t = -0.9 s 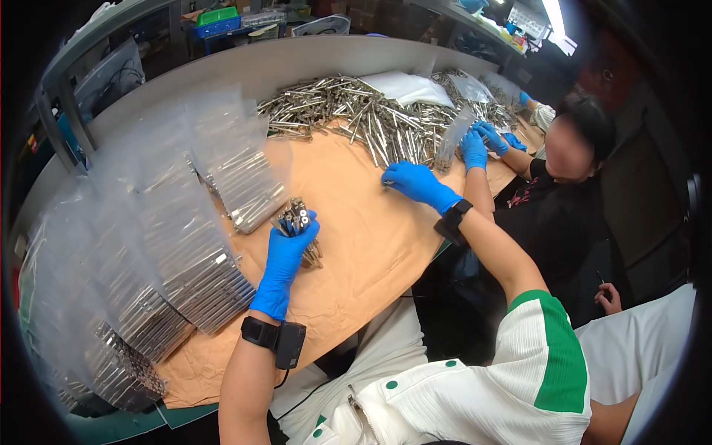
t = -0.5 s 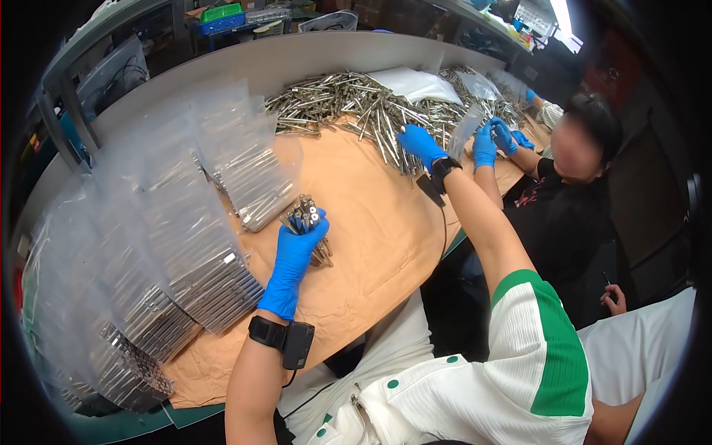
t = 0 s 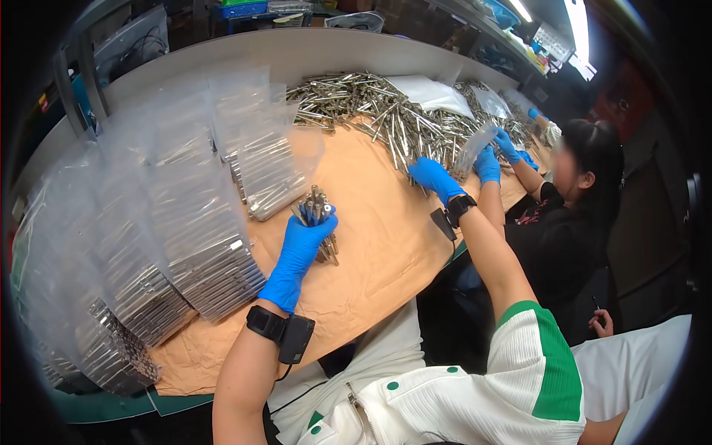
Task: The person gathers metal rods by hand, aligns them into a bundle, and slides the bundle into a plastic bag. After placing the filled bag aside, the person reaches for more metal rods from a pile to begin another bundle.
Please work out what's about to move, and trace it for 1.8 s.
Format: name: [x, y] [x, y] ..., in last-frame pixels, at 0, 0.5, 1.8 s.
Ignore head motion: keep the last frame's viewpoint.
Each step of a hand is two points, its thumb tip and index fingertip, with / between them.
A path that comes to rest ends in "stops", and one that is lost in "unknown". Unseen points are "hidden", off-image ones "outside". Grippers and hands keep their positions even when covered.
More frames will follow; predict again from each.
small handful of metal rods: [416, 178] [396, 156] [335, 233]
right hand: [408, 171]/[418, 169] [390, 148]/[401, 149] [315, 224]/[298, 202]

